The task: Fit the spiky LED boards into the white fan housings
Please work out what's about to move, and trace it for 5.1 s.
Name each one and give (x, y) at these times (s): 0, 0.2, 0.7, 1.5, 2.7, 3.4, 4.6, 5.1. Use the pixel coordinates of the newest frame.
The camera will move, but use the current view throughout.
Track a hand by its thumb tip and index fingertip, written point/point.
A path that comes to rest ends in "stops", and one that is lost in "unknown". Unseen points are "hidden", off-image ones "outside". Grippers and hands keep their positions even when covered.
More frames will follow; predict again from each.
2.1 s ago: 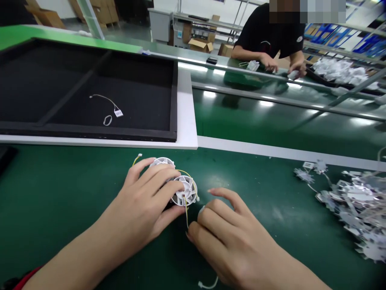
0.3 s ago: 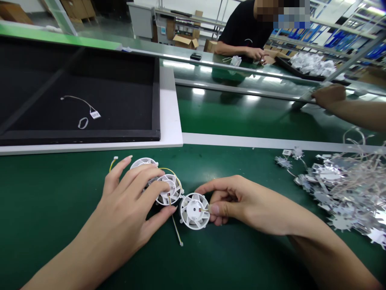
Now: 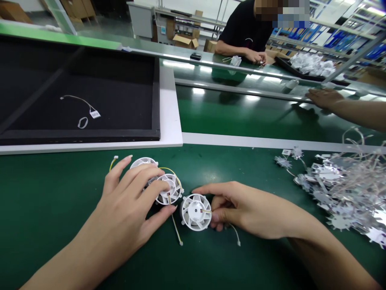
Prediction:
spiky LED board: hidden hidden hidden (211, 186) (187, 222) (180, 234) (215, 189) (199, 213)
right hand: (209, 215)/(189, 196) (212, 214)/(189, 193) (266, 160)/(267, 151) (222, 192)/(207, 164) (201, 223)/(185, 207) (198, 216)/(202, 251) (216, 191)/(233, 220) (208, 204)/(216, 223)

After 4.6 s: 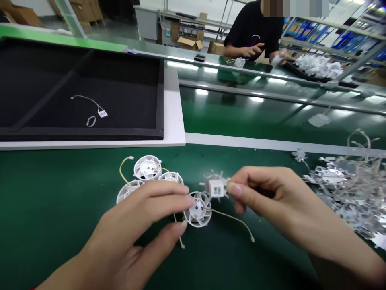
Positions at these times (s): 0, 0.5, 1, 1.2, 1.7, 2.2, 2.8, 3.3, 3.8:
spiky LED board: (215, 186) (199, 207) (199, 206) (200, 204) (198, 202) (200, 210) stops
left hand: (173, 220)/(196, 206) (183, 221)/(196, 211) (182, 219)/(192, 228) (181, 218)/(189, 229) (181, 216)/(191, 224) (182, 215)/(192, 224) (164, 214)/(194, 222) (164, 214)/(198, 217) (191, 225)/(202, 217)
right hand: (216, 188)/(232, 216) (209, 201)/(216, 220) (212, 199)/(224, 220) (213, 195)/(224, 217) (210, 196)/(223, 218) (214, 210)/(228, 233) (222, 214)/(227, 234) (223, 211)/(232, 232) (223, 211)/(232, 230)

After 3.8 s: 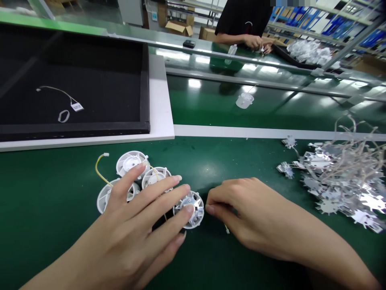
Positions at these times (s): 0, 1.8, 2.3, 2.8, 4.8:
white fan housing: (189, 209) (204, 152) stops
white fan housing: (245, 101) (245, 101) (245, 101) (179, 90) hidden
spiky LED board: (190, 209) (205, 149) stops
right hand: (214, 204)/(223, 223) (206, 161)/(210, 151) (189, 107)/(189, 96) (178, 102)/(183, 94) (298, 168)/(291, 167)

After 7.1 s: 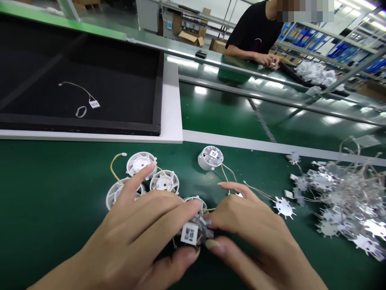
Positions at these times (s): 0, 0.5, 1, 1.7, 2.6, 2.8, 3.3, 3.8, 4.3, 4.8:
white fan housing: (195, 208) (195, 208) (196, 216) (195, 215) (194, 214) (193, 214) (194, 214) (195, 212) (187, 221) (186, 220)
spiky LED board: (198, 229) (204, 212) (197, 213) (198, 213) (201, 214) (201, 214) (201, 214) (202, 212) (190, 222) (189, 223)
left hand: (187, 226)/(197, 208) (190, 227)/(193, 204) (191, 222)/(199, 209) (179, 221)/(200, 226) (190, 237)/(205, 229) (196, 242)/(203, 227) (194, 250)/(202, 228) (195, 250)/(205, 224) (187, 233)/(194, 219) (186, 225)/(194, 220)
right hand: (202, 239)/(202, 234) (210, 208)/(211, 225) (205, 207)/(210, 224) (206, 204)/(207, 216) (211, 203)/(202, 210) (212, 204)/(204, 211) (210, 204)/(202, 212) (213, 202)/(209, 216) (205, 218)/(202, 237) (206, 221)/(201, 231)

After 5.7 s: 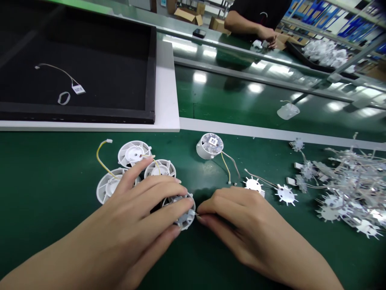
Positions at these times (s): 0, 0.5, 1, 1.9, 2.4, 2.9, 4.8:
white fan housing: (180, 211) (182, 211) (182, 212) (181, 215) (191, 259) (186, 251) (228, 135)
spiky LED board: (183, 212) (184, 213) (182, 212) (183, 212) (185, 237) (179, 233) (230, 131)
left hand: (174, 215)/(196, 213) (176, 210)/(196, 208) (177, 215)/(193, 205) (178, 225)/(188, 195) unknown
right hand: (204, 212)/(201, 223) (207, 207)/(204, 221) (209, 207)/(204, 221) (208, 214)/(201, 221) (202, 273)/(198, 220) (193, 259)/(206, 230) (265, 154)/(252, 156)

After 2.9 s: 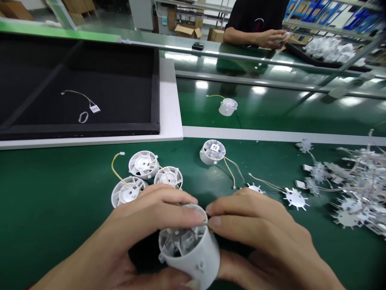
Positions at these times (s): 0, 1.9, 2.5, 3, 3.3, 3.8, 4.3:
white fan housing: (189, 248) (227, 142) stops
white fan housing: (168, 179) (166, 181) (172, 186) (178, 214) (176, 205) stops
spiky LED board: (183, 231) (229, 138) stops
spiky LED board: (255, 189) (255, 189) (250, 188) (200, 254) (185, 233) (189, 220) (198, 236)
left hand: (173, 288)/(181, 217) (146, 191)/(170, 186) (163, 193)/(181, 190) (198, 262)/(205, 220) (183, 225)/(184, 240) (182, 221)/(187, 209) (196, 245)/(204, 231)
right hand: (196, 255)/(207, 230) (265, 158)/(253, 160) (308, 183)/(303, 181) unknown

